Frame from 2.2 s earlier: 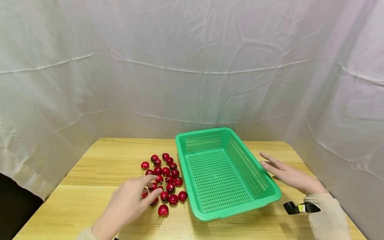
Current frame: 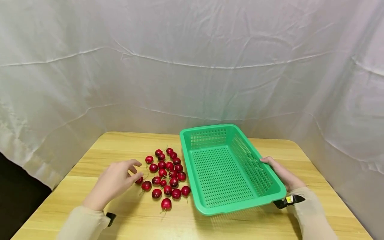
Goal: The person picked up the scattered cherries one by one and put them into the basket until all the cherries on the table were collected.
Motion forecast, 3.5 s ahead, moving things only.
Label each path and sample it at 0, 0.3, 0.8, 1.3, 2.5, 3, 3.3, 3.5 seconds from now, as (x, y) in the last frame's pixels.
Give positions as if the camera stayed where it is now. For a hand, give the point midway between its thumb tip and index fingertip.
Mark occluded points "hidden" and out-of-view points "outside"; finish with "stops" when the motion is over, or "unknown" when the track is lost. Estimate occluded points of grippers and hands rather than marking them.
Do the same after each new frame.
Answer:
dark red cherry: (146, 186) (146, 186) (146, 186) (148, 185) (153, 168) (173, 151) (190, 147) (200, 148)
left hand: (145, 171) (146, 183) (143, 197) (142, 195) (145, 173) (165, 154) (182, 149) (192, 149)

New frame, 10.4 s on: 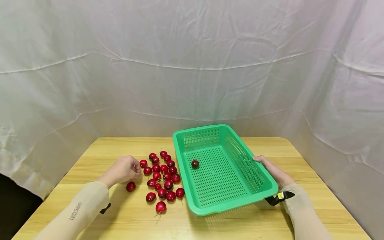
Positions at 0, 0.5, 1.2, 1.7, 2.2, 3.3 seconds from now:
red cherry: (131, 187) (133, 185) (139, 168) (148, 157) (164, 150) (190, 154)
left hand: (141, 177) (138, 175) (142, 160) (149, 149) (164, 143) (192, 149)

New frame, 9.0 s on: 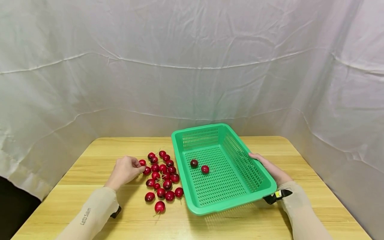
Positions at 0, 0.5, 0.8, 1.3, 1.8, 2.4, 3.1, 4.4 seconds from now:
bright red cherry: (142, 163) (142, 163) (142, 163) (142, 163) (146, 164) (145, 164) (150, 153) (197, 153)
left hand: (144, 170) (141, 170) (140, 171) (141, 171) (141, 171) (139, 170) (144, 159) (188, 156)

